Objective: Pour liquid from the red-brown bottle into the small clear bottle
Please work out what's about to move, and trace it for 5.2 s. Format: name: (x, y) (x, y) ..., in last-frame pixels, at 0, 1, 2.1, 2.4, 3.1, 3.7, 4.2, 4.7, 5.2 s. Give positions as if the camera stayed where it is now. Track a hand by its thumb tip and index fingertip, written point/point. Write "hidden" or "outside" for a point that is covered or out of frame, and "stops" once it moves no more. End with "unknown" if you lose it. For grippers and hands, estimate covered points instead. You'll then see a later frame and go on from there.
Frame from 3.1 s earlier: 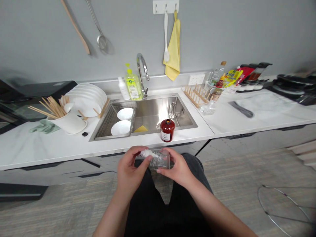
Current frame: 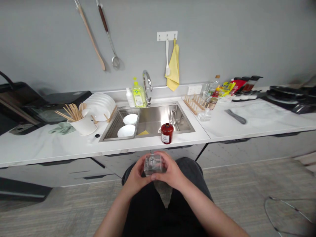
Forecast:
red-brown bottle: (167, 134) (167, 127) (161, 114) (161, 114) stops
small clear square bottle: (154, 165) (140, 153) (149, 111) stops
left hand: (155, 176)/(151, 156) (144, 159)/(138, 145) (151, 116)/(148, 109) stops
right hand: (150, 178)/(153, 155) (163, 132)/(168, 119) (159, 118)/(159, 110) (160, 118)/(159, 110) (159, 119)/(157, 111) stops

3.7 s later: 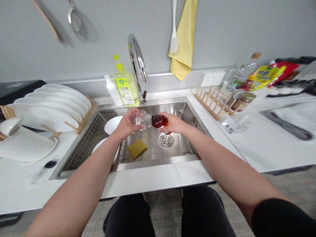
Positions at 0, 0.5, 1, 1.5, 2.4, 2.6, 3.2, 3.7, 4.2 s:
left hand: (145, 128)/(140, 112) (145, 127)/(141, 112) (145, 127)/(141, 111) (145, 127)/(142, 111) (145, 128)/(144, 112) (145, 128)/(144, 112) (146, 129)/(145, 113) stops

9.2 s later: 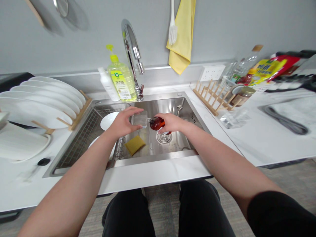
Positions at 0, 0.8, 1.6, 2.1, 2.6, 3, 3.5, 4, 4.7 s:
small clear square bottle: (140, 119) (140, 119) (139, 119) (140, 120) (139, 119) (138, 118) (139, 115) (139, 111) (140, 107)
left hand: (144, 127)/(145, 111) (143, 126)/(144, 110) (142, 126)/(144, 110) (144, 127)/(146, 111) (142, 127)/(145, 111) (142, 125)/(145, 109) (144, 123)/(147, 107) (144, 120)/(147, 103) (143, 117)/(149, 98)
right hand: (159, 133)/(153, 118) (159, 133)/(153, 117) (158, 133)/(153, 117) (159, 133)/(152, 119) (158, 134)/(152, 119) (157, 133)/(151, 117) (156, 133)/(150, 118) (156, 131)/(151, 116) (155, 129)/(151, 113)

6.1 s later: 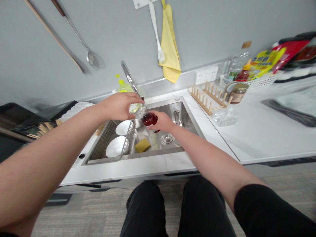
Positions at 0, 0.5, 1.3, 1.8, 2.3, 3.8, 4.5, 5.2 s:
red-brown bottle: (150, 120) (151, 119) (152, 118) (152, 118) (152, 118) (152, 120) (150, 117) (158, 162)
small clear square bottle: (138, 110) (140, 107) (142, 106) (143, 105) (144, 105) (133, 113) (133, 119) (126, 131)
left hand: (135, 116)/(145, 104) (138, 113)/(148, 101) (140, 112)/(150, 100) (140, 111)/(151, 100) (141, 110)/(151, 100) (139, 120)/(133, 104) (134, 123)/(130, 114) (126, 136)/(125, 126)
right hand: (148, 129)/(146, 114) (148, 127)/(148, 111) (148, 126)/(148, 111) (148, 126)/(148, 110) (148, 126)/(149, 110) (148, 125)/(149, 111) (146, 123)/(151, 107) (154, 173)/(158, 143)

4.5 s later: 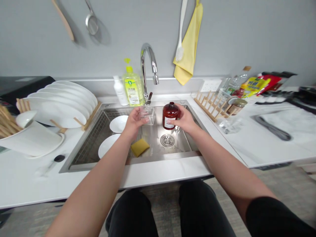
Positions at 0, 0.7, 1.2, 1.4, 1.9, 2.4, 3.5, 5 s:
red-brown bottle: (170, 116) (193, 168) (191, 167) stops
small clear square bottle: (147, 115) (147, 130) (137, 155) (136, 157) outside outside outside outside
white pump top with tube: (47, 169) (47, 169) (47, 169) (47, 169) (47, 169) (47, 169) (13, 185) outside
left hand: (149, 120)/(143, 109) (149, 136)/(143, 123) (140, 164)/(133, 145) (139, 166)/(131, 144) outside/(153, 212) outside (13, 192)/(6, 191) unknown
right hand: (167, 122)/(169, 105) (191, 183)/(188, 147) (189, 186)/(188, 148) (206, 185)/(214, 154) outside/(192, 214) outside outside/(192, 211) outside

